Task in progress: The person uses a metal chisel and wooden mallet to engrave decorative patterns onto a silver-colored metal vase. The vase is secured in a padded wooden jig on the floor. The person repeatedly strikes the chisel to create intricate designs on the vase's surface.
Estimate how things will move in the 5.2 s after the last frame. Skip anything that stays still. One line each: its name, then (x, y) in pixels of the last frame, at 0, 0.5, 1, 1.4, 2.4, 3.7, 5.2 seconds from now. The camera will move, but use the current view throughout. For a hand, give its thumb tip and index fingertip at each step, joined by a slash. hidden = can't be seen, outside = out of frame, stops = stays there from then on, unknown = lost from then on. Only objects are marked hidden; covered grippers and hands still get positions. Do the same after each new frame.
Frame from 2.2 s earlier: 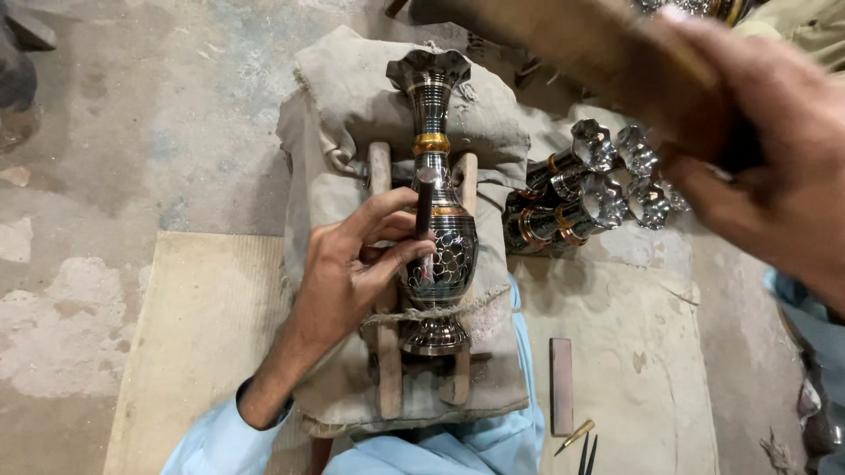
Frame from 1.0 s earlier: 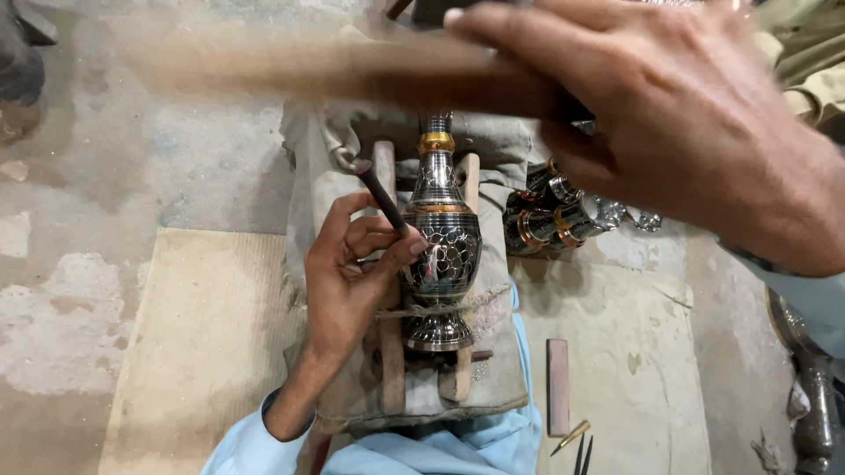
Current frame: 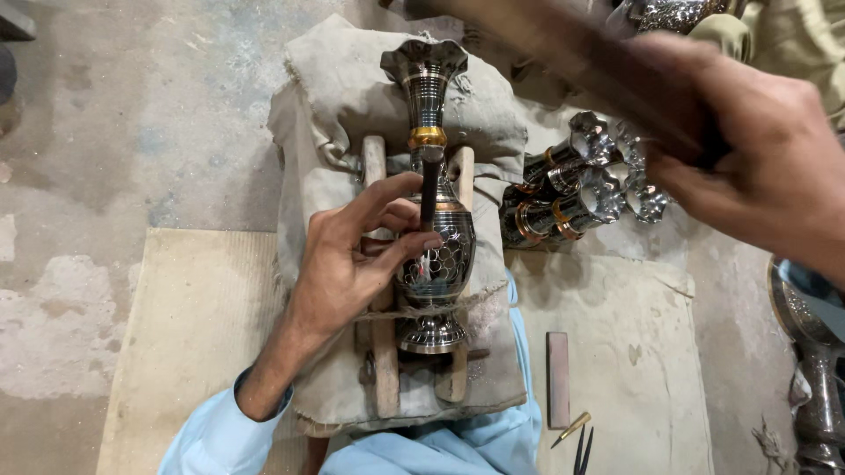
dark metal chisel: (429, 194) (432, 193) (452, 209) (468, 238) (386, 211) (403, 210) (423, 231)
flat wooden mallet stick: (588, 59) (590, 72) (629, 83) (566, 188) (455, 113) (485, 110) (583, 98)
left hand: (433, 240)/(425, 177) (428, 238)/(424, 180) (428, 250)/(444, 194) (429, 266)/(465, 226) (412, 249)/(382, 199) (420, 250)/(395, 201) (417, 262)/(414, 211)
right hand: (655, 143)/(634, 42) (635, 141)/(618, 43) (620, 170)/(635, 80) (655, 186)/(635, 143) (569, 104)/(501, 48) (613, 153)/(547, 77) (669, 190)/(656, 88)

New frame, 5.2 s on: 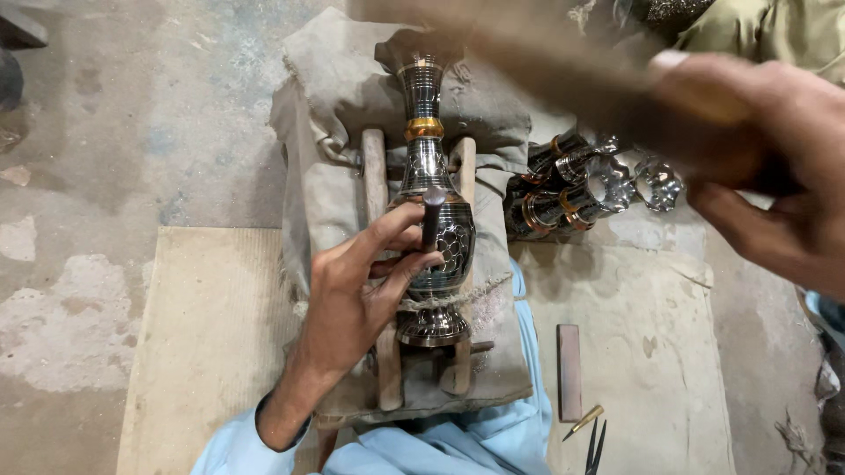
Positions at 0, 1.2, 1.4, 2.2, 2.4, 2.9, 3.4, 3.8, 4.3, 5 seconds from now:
dark metal chisel: (430, 224) (386, 238) (389, 242) (408, 238) (410, 235) (415, 234) (433, 235) (443, 251) (401, 242) (396, 253)
flat wooden mallet stick: (594, 82) (377, 128) (427, 154) (524, 171) (511, 172) (522, 177) (565, 158) (569, 200) (559, 187) (535, 200)
left hand: (425, 256)/(420, 204) (419, 258)/(380, 222) (419, 262)/(382, 218) (420, 260)/(395, 211) (426, 257)/(401, 216) (427, 264)/(410, 213) (423, 264)/(424, 217) (430, 273)/(440, 237) (416, 267)/(394, 220) (419, 274)/(388, 230)
right hand: (687, 176)/(673, 68) (589, 157)/(508, 71) (623, 165)/(540, 85) (672, 159)/(580, 86) (634, 162)/(558, 90) (646, 167)/(572, 100) (677, 199)/(651, 96) (677, 215)/(658, 137) (648, 212)/(599, 156) (688, 195)/(596, 140)

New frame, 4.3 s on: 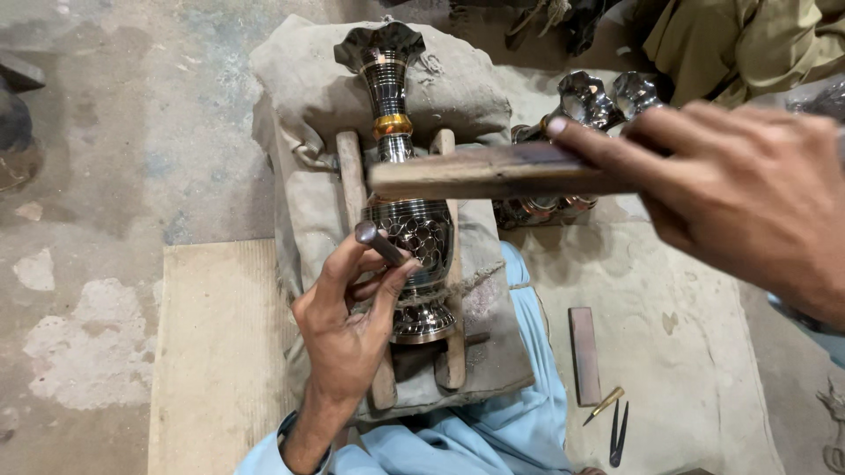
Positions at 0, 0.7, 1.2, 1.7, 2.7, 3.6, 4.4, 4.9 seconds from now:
dark metal chisel: (384, 247) (381, 258) (385, 246) (389, 233) (354, 151) (362, 147) (396, 139) (224, 283)
flat wooden mallet stick: (541, 172) (507, 189) (485, 220) (551, 161) outside outside (552, 62) (729, 249)
left hand: (404, 270)/(373, 225) (407, 276)/(370, 236) (402, 275)/(375, 258) (407, 254)/(396, 215) (389, 194)/(348, 140) (391, 190)/(349, 130) (399, 193)/(385, 126) (268, 305)/(213, 270)
right hand: (637, 185)/(577, 135) (666, 163)/(555, 121) (667, 183)/(567, 134) (685, 169)/(618, 95) (586, 9)/outside (589, 19)/outside (649, 80)/(596, 31) (599, 304)/(632, 272)

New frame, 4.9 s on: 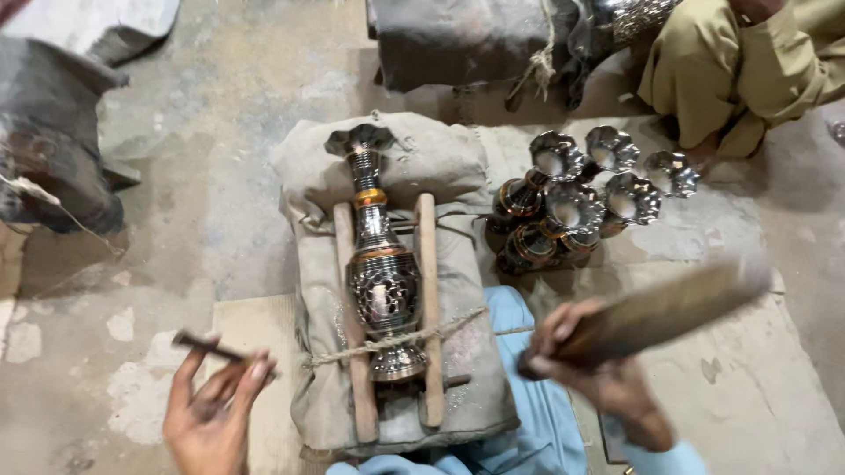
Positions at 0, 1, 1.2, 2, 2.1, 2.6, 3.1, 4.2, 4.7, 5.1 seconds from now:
dark metal chisel: (222, 352) (249, 372) (244, 366) (345, 305) (361, 300) (394, 292) (388, 301) (389, 303) (398, 304) (421, 295)
flat wooden mallet stick: (647, 317) (561, 393) (559, 396) (590, 298) (565, 280) (527, 239) (493, 258) (565, 245) (583, 250) (559, 254)
left hand: (256, 370)/(215, 341) (275, 390)/(234, 360) (271, 382)/(225, 353) (374, 328)/(323, 285) (388, 321)/(339, 278) (420, 306)/(392, 274) (415, 311)/(387, 285) (416, 311)/(383, 284) (420, 310)/(385, 289) (430, 307)/(421, 277)
right hand: (539, 368)/(563, 338) (483, 389)/(491, 380) (485, 385)/(492, 377) (525, 347)/(530, 336) (535, 341)/(538, 324) (560, 331)/(570, 262) (583, 275)/(579, 220) (583, 245)/(554, 209) (577, 251)/(550, 216) (585, 254)/(569, 214)

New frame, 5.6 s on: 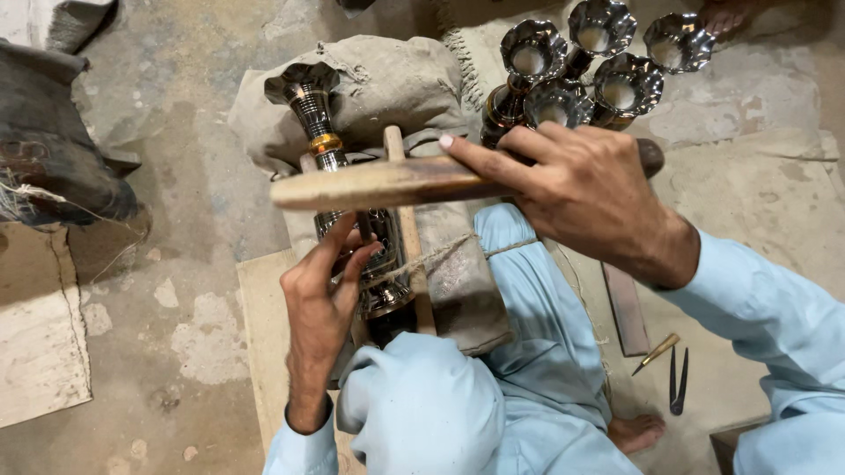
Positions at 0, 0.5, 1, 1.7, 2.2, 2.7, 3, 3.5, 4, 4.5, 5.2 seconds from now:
dark metal chisel: (363, 227) hidden hidden hidden (358, 223) (392, 215) (407, 222) (422, 245) (421, 240) (427, 244) (409, 223)
flat wooden mallet stick: (449, 178) (415, 201) (461, 192) (453, 187) (449, 174) (469, 198) (516, 216) (499, 310) (533, 287) (541, 299) (494, 274)
left hand: (358, 253)/(347, 213) (355, 257)/(323, 237) (361, 255)/(323, 235) (359, 250)/(320, 232) (366, 247)/(346, 205) (382, 245)/(390, 202) (383, 251)/(410, 207) (381, 260)/(425, 228) (382, 259)/(419, 224) (385, 258)/(427, 226) (386, 252)/(412, 206)
right hand: (491, 184)/(454, 137) (475, 183)/(424, 158) (477, 179)/(422, 155) (468, 166)/(408, 145) (498, 167)/(459, 128) (527, 225)/(510, 168) (518, 272)/(531, 207) (499, 349)/(515, 288) (487, 360)/(523, 297) (486, 356)/(529, 304) (499, 348)/(524, 277)

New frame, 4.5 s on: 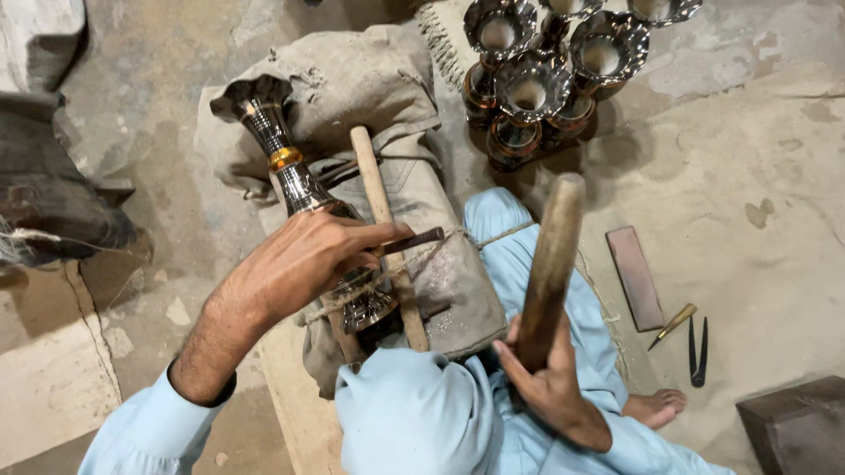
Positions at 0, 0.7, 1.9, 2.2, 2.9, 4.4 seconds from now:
dark metal chisel: (409, 243) (386, 224) (402, 225) (408, 227) (405, 226) (318, 223)
flat wooden mallet stick: (548, 280) (491, 261) (495, 272) (554, 253) (511, 227) (364, 148)
left hand: (368, 262)/(406, 224) (367, 256)/(387, 206) (379, 251)/(403, 211) (376, 254)/(404, 214) (365, 247)/(395, 203) (346, 245)/(308, 214)
right hand: (495, 343)/(535, 286) (503, 336)/(522, 262) (499, 346)/(515, 293) (499, 334)/(521, 286) (509, 308)/(523, 251) (488, 144)/(431, 95)

